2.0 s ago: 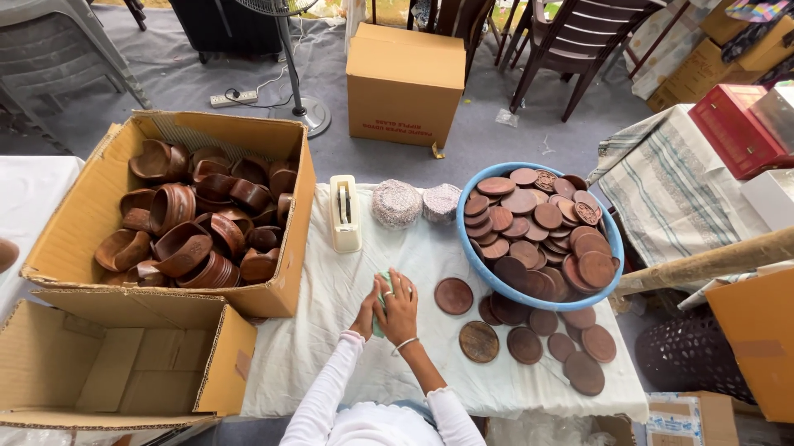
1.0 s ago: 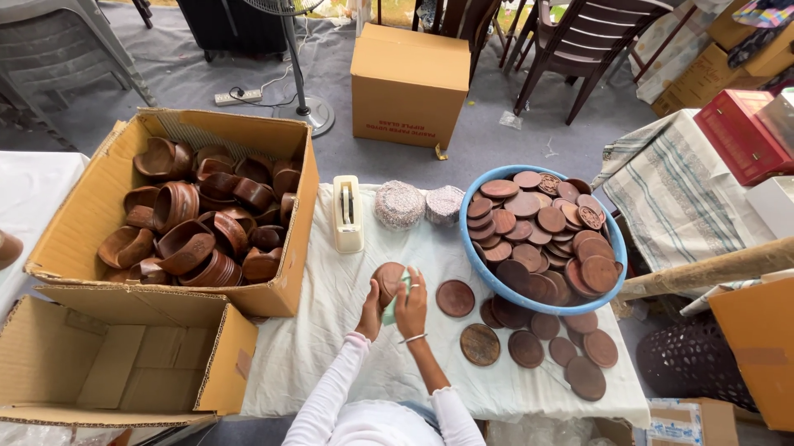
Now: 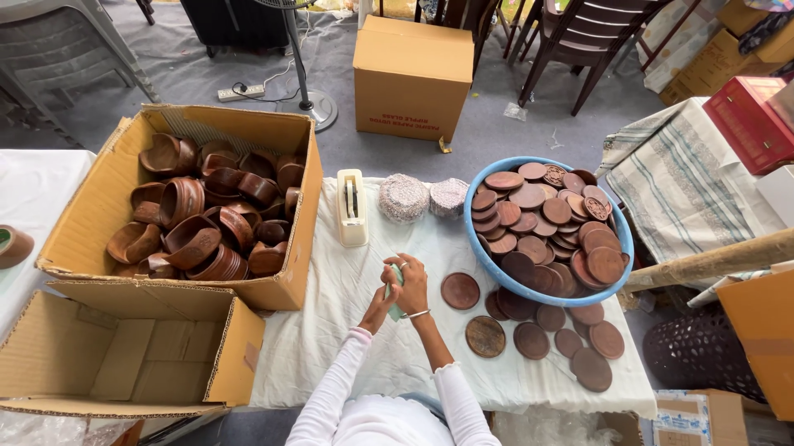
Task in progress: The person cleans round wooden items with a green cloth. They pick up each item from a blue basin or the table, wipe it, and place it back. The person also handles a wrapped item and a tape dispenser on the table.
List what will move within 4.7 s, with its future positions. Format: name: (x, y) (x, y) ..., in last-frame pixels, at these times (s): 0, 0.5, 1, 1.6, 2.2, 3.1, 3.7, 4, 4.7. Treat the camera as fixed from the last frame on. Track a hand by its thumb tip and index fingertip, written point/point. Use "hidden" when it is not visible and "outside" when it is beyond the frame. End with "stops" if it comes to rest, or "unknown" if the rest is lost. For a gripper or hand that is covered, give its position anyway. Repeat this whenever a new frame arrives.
round wooden holder: (396, 282) (383, 283) (390, 288) (397, 305) (395, 302) (398, 286) (404, 285) (386, 286) (396, 277)
green cloth: (396, 295) (386, 298) (401, 302) (402, 301) (401, 306) (408, 302) (413, 299) (388, 278) (414, 292)
left hand: (394, 285)/(402, 287) (370, 276)/(391, 269) (379, 280)/(394, 294) (412, 320)/(404, 307) (397, 318)/(397, 308) (393, 317)/(396, 305) (402, 308)/(399, 300) (402, 300)/(390, 276) (390, 283)/(397, 275)
right hand: (386, 268)/(386, 260) (386, 283)/(389, 265) (401, 271)/(402, 270) (399, 275)/(394, 270) (402, 272)/(396, 270) (416, 264)/(401, 266) (422, 259)/(408, 262) (374, 273)/(377, 273) (426, 255)/(411, 257)

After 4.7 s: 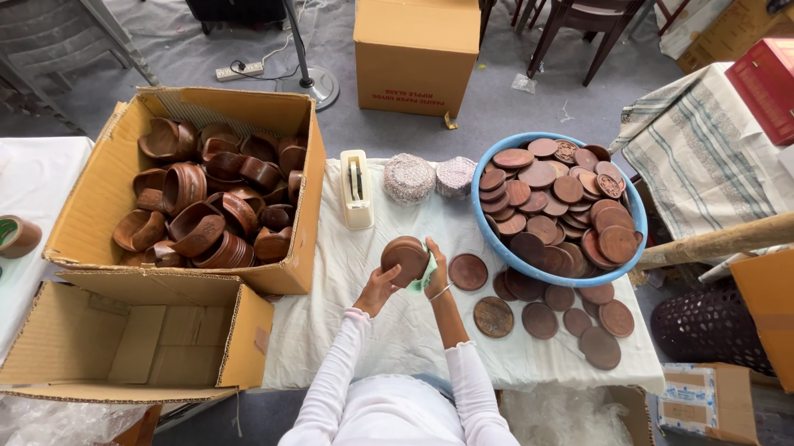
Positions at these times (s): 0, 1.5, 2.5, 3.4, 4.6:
round wooden holder: (404, 260) (392, 278) (385, 284) (400, 293) (399, 263)
green cloth: (423, 275) (400, 290) (400, 283) (414, 280) (403, 285)
left hand: (398, 267)/(405, 259) (393, 278)/(394, 267) (397, 288)/(386, 271) (409, 296)/(398, 280) (391, 262)/(397, 261)
right hand: (434, 237)/(419, 240) (399, 258)/(397, 265) (399, 257)/(392, 263) (418, 261)/(406, 266) (420, 272)/(422, 262)

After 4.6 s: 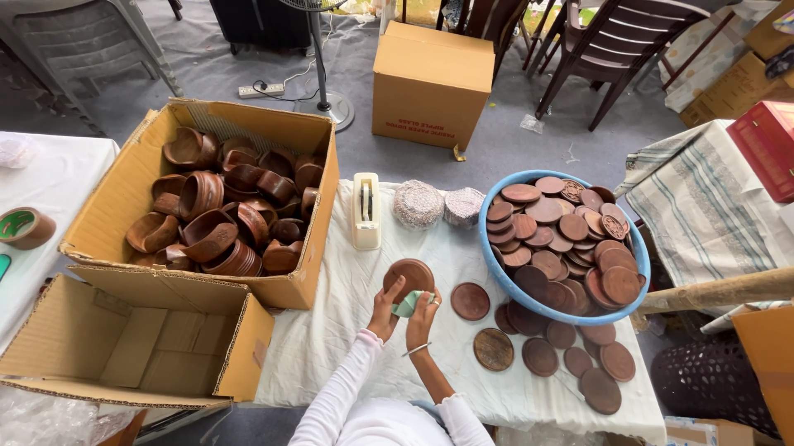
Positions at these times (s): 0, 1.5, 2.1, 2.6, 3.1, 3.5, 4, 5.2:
round wooden holder: (407, 281) (408, 318) (403, 302) (391, 298) (392, 302) (392, 310) (398, 304) (397, 298)
green cloth: (408, 304) (450, 309) (376, 315) (394, 283) (395, 278) (384, 289) (380, 300) (396, 275)
left hand: (400, 279)/(404, 279) (409, 327)/(403, 310) (382, 304)/(392, 301) (377, 301)/(391, 300) (380, 306)/(392, 306) (379, 307)/(390, 306) (385, 312)/(392, 308) (386, 308)/(395, 306)
right hand: (427, 292)/(429, 282) (472, 291)/(457, 294) (379, 314)/(376, 296) (405, 290)/(412, 267) (395, 289)/(398, 272) (383, 305)/(384, 282) (380, 322)/(377, 298) (398, 284)/(405, 271)

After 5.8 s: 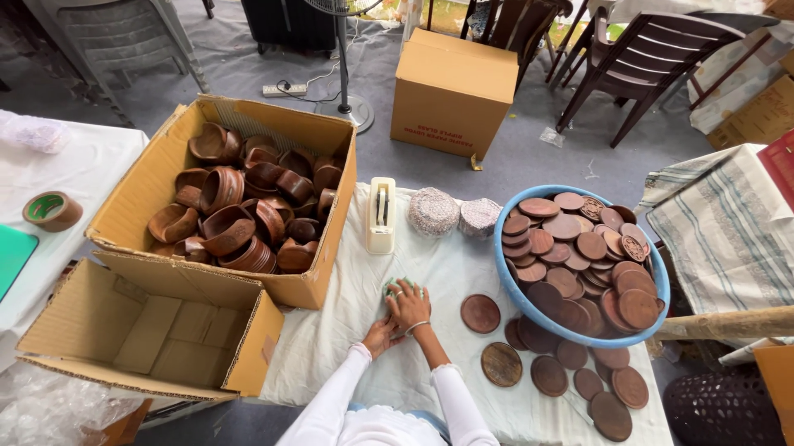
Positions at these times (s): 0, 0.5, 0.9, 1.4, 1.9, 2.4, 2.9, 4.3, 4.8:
green cloth: (395, 291) (389, 301) (396, 286) (390, 295) (414, 285) (378, 296) (421, 291) (410, 284) (406, 292)
left hand: (396, 315)/(403, 311) (396, 323)/(399, 320) (395, 312)/(403, 309) (395, 311)/(402, 309) (394, 311)/(402, 309) (394, 316)/(401, 310) (396, 314)/(404, 311) (407, 317)/(398, 303) (414, 324)/(406, 307)
right hand: (387, 301)/(388, 286) (391, 313)/(404, 290) (393, 296)/(392, 286) (389, 309)/(387, 294) (411, 291)/(414, 282) (375, 305)/(379, 297) (413, 302)/(426, 286) (416, 293)/(421, 278) (419, 280)/(416, 286)

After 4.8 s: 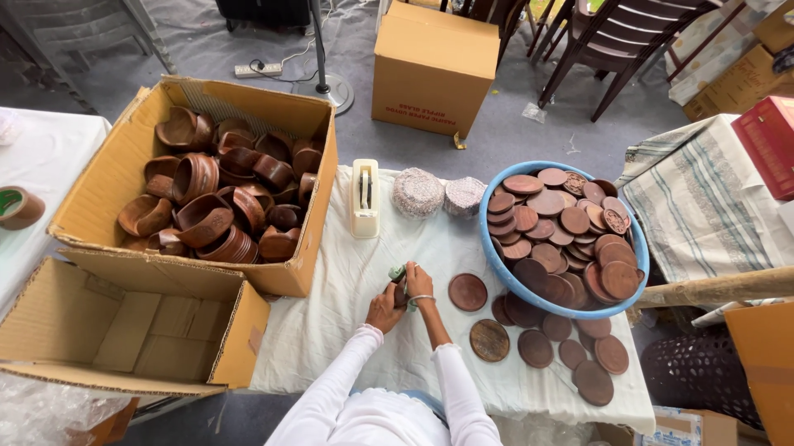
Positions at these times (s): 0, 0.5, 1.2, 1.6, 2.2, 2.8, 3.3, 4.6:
left hand: (406, 304)/(397, 288) (397, 299)/(385, 274) (401, 293)/(387, 272) (399, 294)/(387, 276) (395, 297)/(382, 279) (395, 303)/(381, 277) (392, 297)/(384, 275) (399, 298)/(394, 290)
right hand: (409, 261)/(406, 267) (386, 270)/(385, 261) (388, 271)/(385, 262) (401, 265)/(397, 260) (409, 271)/(405, 270) (405, 264)/(400, 266) (390, 273)/(396, 280) (392, 281)/(390, 271)

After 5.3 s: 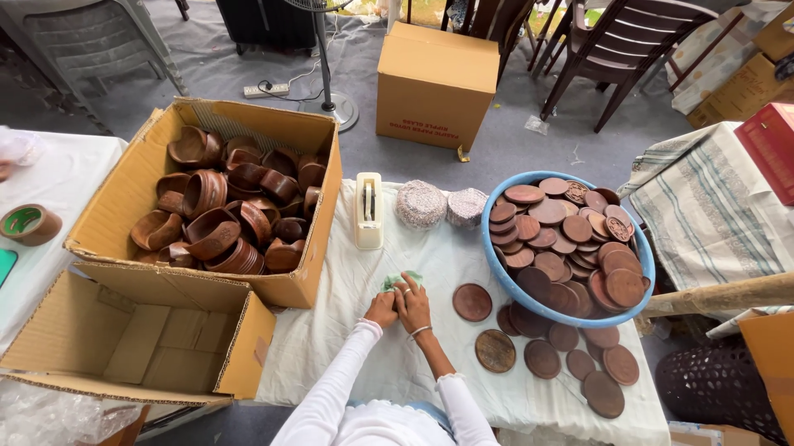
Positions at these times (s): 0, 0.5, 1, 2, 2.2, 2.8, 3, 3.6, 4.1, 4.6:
green cloth: (399, 281) (403, 297) (397, 291) (405, 299) (403, 295) (399, 301) (407, 296) (395, 298) stops
left hand: (400, 307)/(399, 301) (401, 320)/(395, 316) (403, 316)/(399, 309) (409, 325)/(400, 315) (407, 321)/(400, 316) (405, 328)/(397, 320) (405, 320)/(399, 314) (402, 324)/(392, 316) (398, 311)/(392, 297) (398, 313)/(384, 285)
right hand: (397, 291)/(394, 283) (416, 285)/(406, 287) (398, 290)/(395, 286) (420, 288)/(413, 296) (415, 289)/(410, 289) (415, 286)/(409, 297) (421, 292)/(415, 294) (409, 285)/(402, 290) (401, 288)/(402, 289) (410, 284)/(405, 282)

